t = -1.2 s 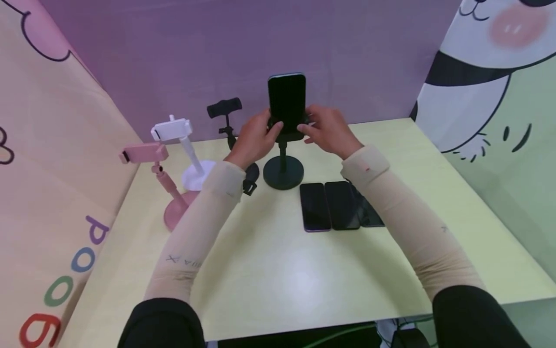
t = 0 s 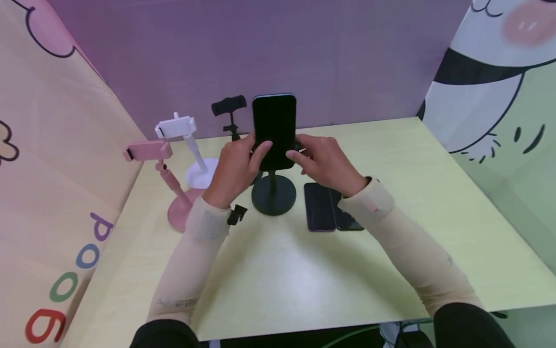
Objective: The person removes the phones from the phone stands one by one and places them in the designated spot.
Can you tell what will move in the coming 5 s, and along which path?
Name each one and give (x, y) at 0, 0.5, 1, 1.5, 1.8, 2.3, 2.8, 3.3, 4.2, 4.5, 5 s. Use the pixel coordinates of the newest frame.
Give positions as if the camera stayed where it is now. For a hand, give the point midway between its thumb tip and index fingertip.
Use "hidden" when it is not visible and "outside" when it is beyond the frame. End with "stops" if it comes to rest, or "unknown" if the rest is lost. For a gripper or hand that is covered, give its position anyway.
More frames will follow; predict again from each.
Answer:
dark green phone stand: (273, 177) (272, 191) (272, 200) (270, 195) (270, 194) stops
blue-edged smartphone: (275, 131) (274, 144) (279, 152) (273, 146) stops
left hand: (271, 144) (271, 158) (274, 171) (268, 166) (269, 166) (266, 164) (264, 164) (258, 168) (259, 167) (259, 167) (250, 167)
right hand: (287, 150) (287, 162) (292, 171) (288, 166) (288, 160) (270, 114) (252, 115) (253, 118) stops

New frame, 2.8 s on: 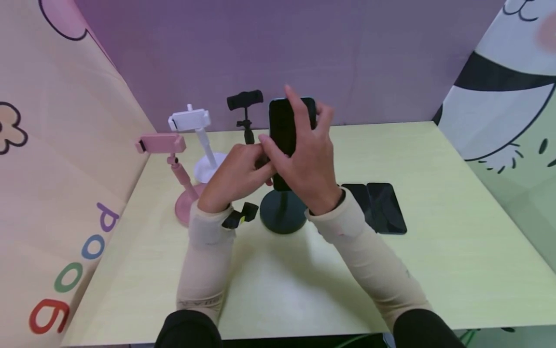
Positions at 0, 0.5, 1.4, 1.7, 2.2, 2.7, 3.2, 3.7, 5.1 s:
dark green phone stand: (283, 196) (283, 196) (283, 196) (283, 196) (282, 196) (280, 197) (280, 190) (281, 191) (276, 186)
blue-edged smartphone: (292, 144) (292, 144) (294, 144) (293, 145) (294, 144) (295, 145) (300, 146) (303, 150) (323, 163)
left hand: (282, 165) (276, 169) (277, 168) (276, 168) (268, 167) (267, 169) (267, 169) (271, 170) (261, 165)
right hand: (275, 113) (276, 116) (279, 119) (279, 118) (280, 117) (280, 118) (290, 116) (293, 118) (312, 133)

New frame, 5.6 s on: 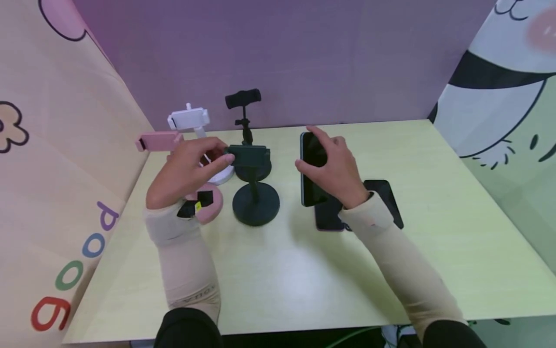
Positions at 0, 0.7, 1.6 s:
dark green phone stand: (254, 182) (242, 179) (241, 179)
blue-edged smartphone: (316, 169) (294, 197) (299, 207)
left hand: (233, 159) (221, 157) (222, 156)
right hand: (303, 144) (283, 179) (289, 194)

